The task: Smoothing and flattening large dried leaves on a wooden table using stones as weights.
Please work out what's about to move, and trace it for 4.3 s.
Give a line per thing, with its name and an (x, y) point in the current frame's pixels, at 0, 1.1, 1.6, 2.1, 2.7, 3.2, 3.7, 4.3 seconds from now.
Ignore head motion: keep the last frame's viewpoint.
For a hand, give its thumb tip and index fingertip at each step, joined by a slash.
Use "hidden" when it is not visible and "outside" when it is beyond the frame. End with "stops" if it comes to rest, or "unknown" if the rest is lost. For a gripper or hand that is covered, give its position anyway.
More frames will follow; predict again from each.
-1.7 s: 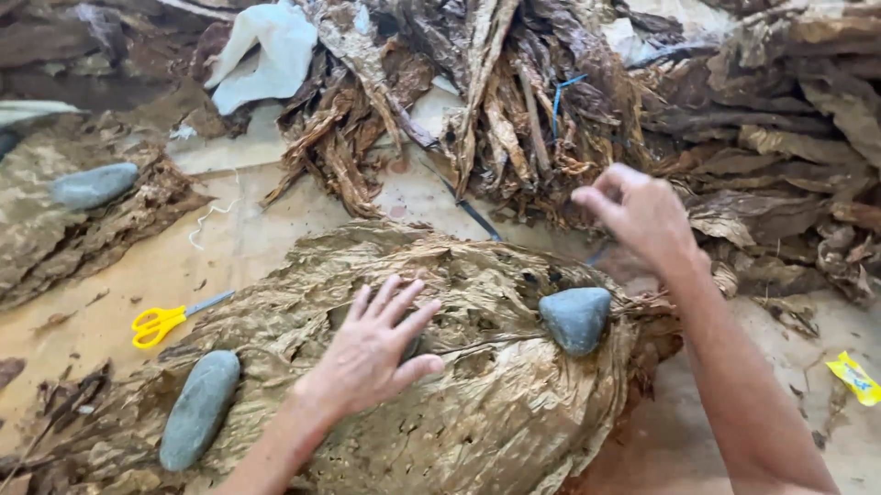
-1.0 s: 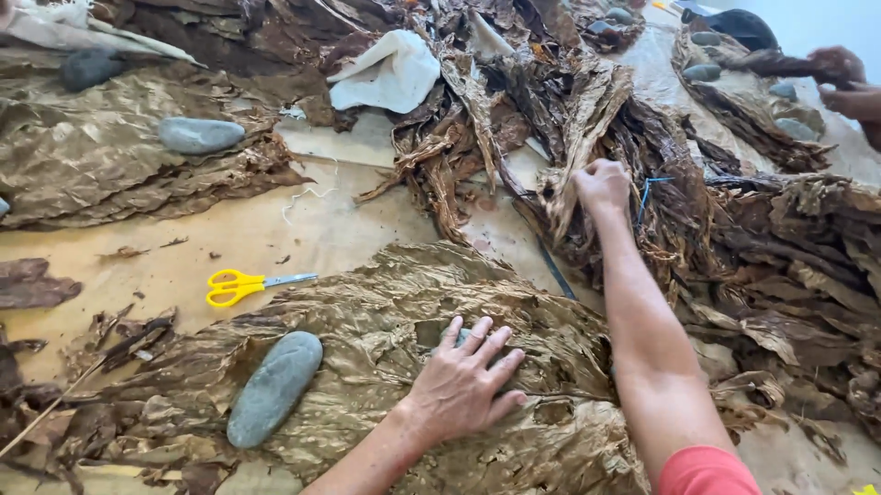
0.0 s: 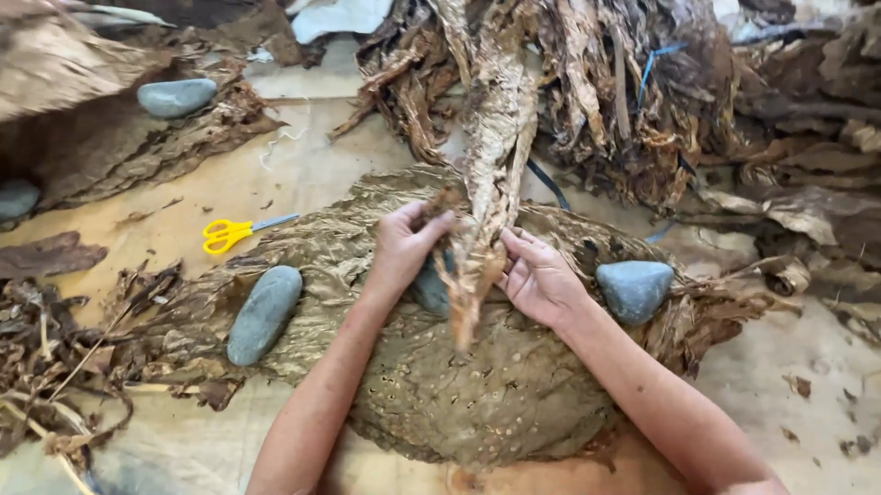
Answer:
pale tan folded leaf: (494, 162) (703, 2) (548, 37) stops
broad brown spotted leaf: hidden hidden hidden (695, 30) (716, 21) (542, 148) (384, 174) (318, 142)
left hand: (455, 215)/(452, 215) (442, 221)/(448, 205) (446, 233)/(454, 220) (450, 236)/(457, 229) (448, 233)/(456, 229) (448, 222)/(455, 209) (382, 147)/(389, 120) outside
right hand: (507, 234)/(505, 229) outside (712, 66)/(716, 56) (726, 43)/(735, 53) outside (559, 158)/(553, 151) (430, 188)/(425, 163) outside

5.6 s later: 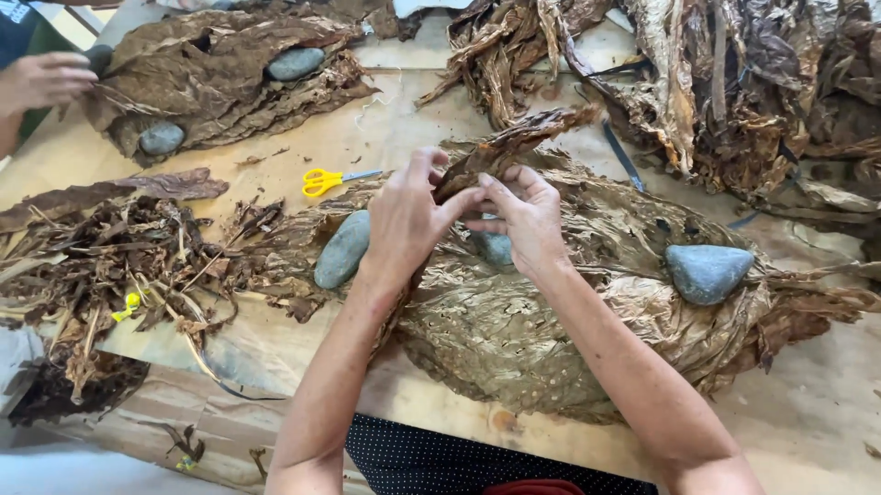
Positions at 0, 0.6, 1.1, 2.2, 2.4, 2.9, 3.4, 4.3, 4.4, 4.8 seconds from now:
broad brown spotted leaf: (475, 162) (435, 164) (395, 211) (490, 239) (490, 244) (464, 225) (443, 219) (358, 216) (390, 215) (601, 299)
left hand: (479, 195)/(440, 165) (357, 117)/(355, 130) (287, 107)/(280, 116) (525, 171)/(508, 175) (510, 140)/(493, 143) (439, 107)/(422, 110) (402, 69)/(374, 85) unknown
right hand: (482, 176)/(492, 182) (505, 190)/(513, 194) (528, 225)/(526, 216) (519, 190)/(500, 199) (534, 176)/(518, 185) (539, 176)/(532, 191) (554, 172)/(542, 197) (435, 254)/(425, 271) (498, 257)/(479, 269) (692, 362)/(688, 391)

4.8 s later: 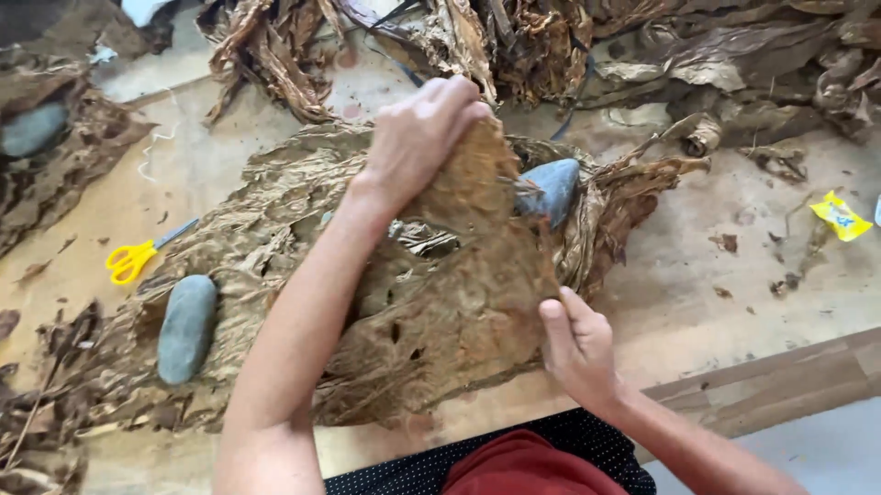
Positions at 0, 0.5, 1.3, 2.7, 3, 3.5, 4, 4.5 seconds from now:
triangular gray stone: (551, 190) (551, 190) hidden hidden hidden hidden (629, 132) (727, 123)
broad brown spotted leaf: (447, 282) (465, 259) (476, 244) (465, 265) (458, 268) (471, 284) (497, 285) (496, 258)
left hand: (485, 109)/(467, 105) (522, 121)/(490, 119) (543, 77)/(517, 101) (532, 85)/(482, 99) (541, 113)/(519, 112) (536, 180)/(521, 157) (589, 203)/(577, 173) (582, 112)/(542, 115)
right hand: (551, 303)/(558, 330) (587, 280)/(578, 311) (594, 291)/(581, 318) (604, 132)/(588, 127) (581, 193)/(578, 190) (550, 225)/(549, 182) (593, 195)/(638, 96) (651, 197)/(765, 73)

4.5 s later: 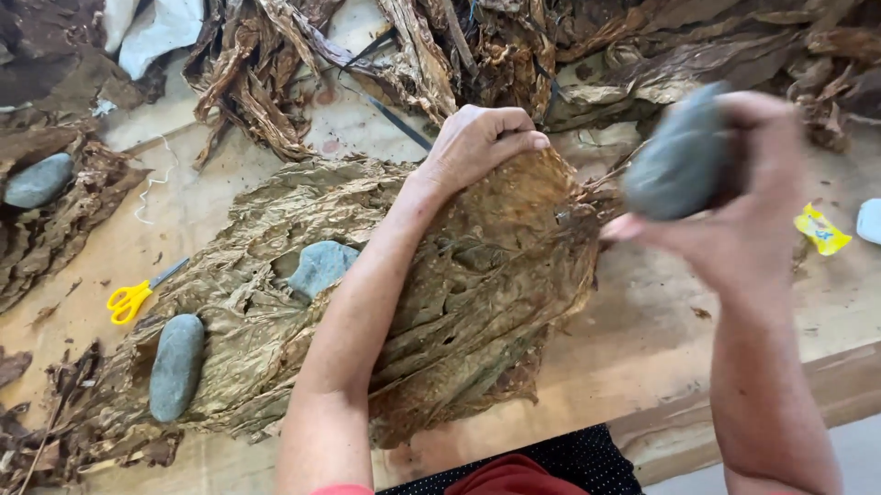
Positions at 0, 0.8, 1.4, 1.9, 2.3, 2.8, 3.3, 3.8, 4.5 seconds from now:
triangular gray stone: (677, 157) (525, 206) stops
broad brown spotted leaf: (475, 289) (426, 290) (426, 300) (435, 295) (414, 300) (403, 316) (417, 301) (403, 300) (400, 304)
left hand: (549, 141)/(512, 145) (461, 122)/(439, 131) (451, 159)/(430, 152) (446, 146)/(414, 138) (422, 207)/(379, 212) (417, 209)/(372, 240) (415, 164)/(380, 159) (386, 154)/(351, 191) (365, 178)/(321, 163)
right hand: (608, 233)/(710, 107) (525, 328)/(512, 286) (558, 327)/(532, 325) (574, 346)/(557, 346) (497, 361)/(489, 345) (499, 394)/(494, 384) (519, 398)/(508, 390) (493, 402)/(473, 379) (491, 439)/(446, 421)

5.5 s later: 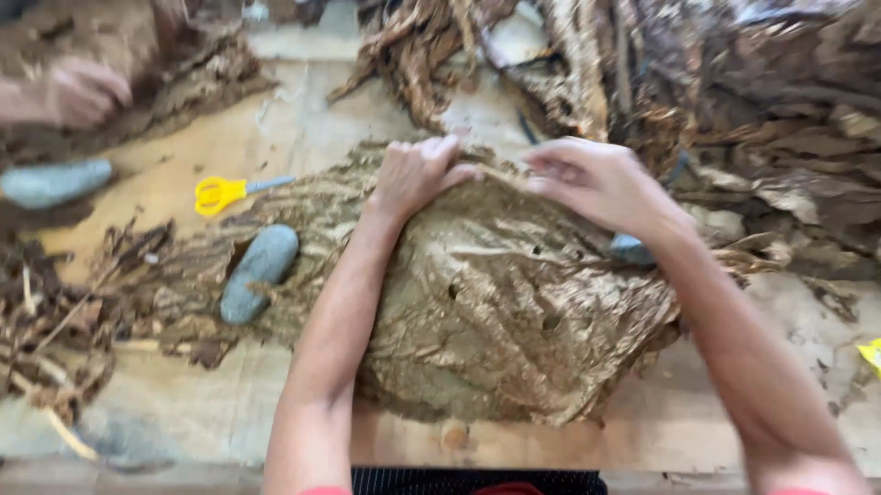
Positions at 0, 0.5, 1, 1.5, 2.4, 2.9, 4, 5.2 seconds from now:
broad brown spotted leaf: (502, 289) (500, 295) (491, 275) (492, 277) (470, 263) (468, 270) (468, 276) (451, 282)
left hand: (481, 174)/(450, 159) (478, 181)/(452, 161) (440, 190)/(422, 192) (435, 168)/(396, 183) (408, 156)/(376, 162) (393, 186)/(360, 205) (334, 208)/(294, 211) (262, 210)/(252, 206)
right hand: (532, 190)/(529, 165) (521, 197)/(523, 195) (525, 152)/(539, 150) (527, 161)/(532, 146) (474, 360)/(443, 332) (481, 388)/(469, 328) (528, 425)/(512, 404) (415, 192)/(406, 166)

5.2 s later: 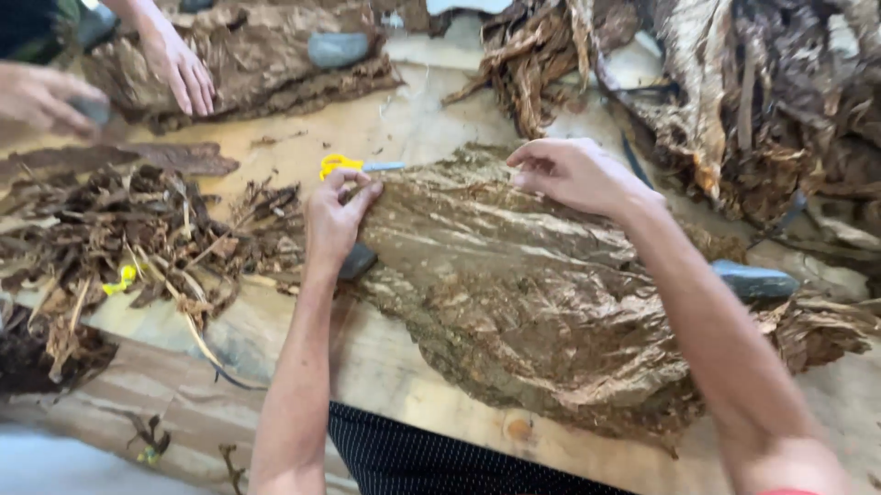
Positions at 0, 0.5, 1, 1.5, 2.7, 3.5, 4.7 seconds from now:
long oval gray stone: (357, 260) (357, 260) (357, 260) (357, 260) (357, 260) (355, 250) (315, 189)
broad brown spotted leaf: (530, 282) (506, 267) (508, 279) (513, 285) (525, 289) (532, 296) (532, 296)
left hand: (379, 185)/(371, 181) (380, 198)/(369, 195) (380, 196)/(365, 209) (378, 202)/(361, 206) (367, 218)/(339, 217) (373, 259)/(343, 239) (328, 192)/(308, 179)
right hand: (519, 189)/(514, 166) (506, 174)/(516, 161) (528, 197)/(542, 197) (533, 179)/(541, 172) (449, 294)/(426, 238) (458, 309)/(440, 212) (463, 313)/(435, 208)

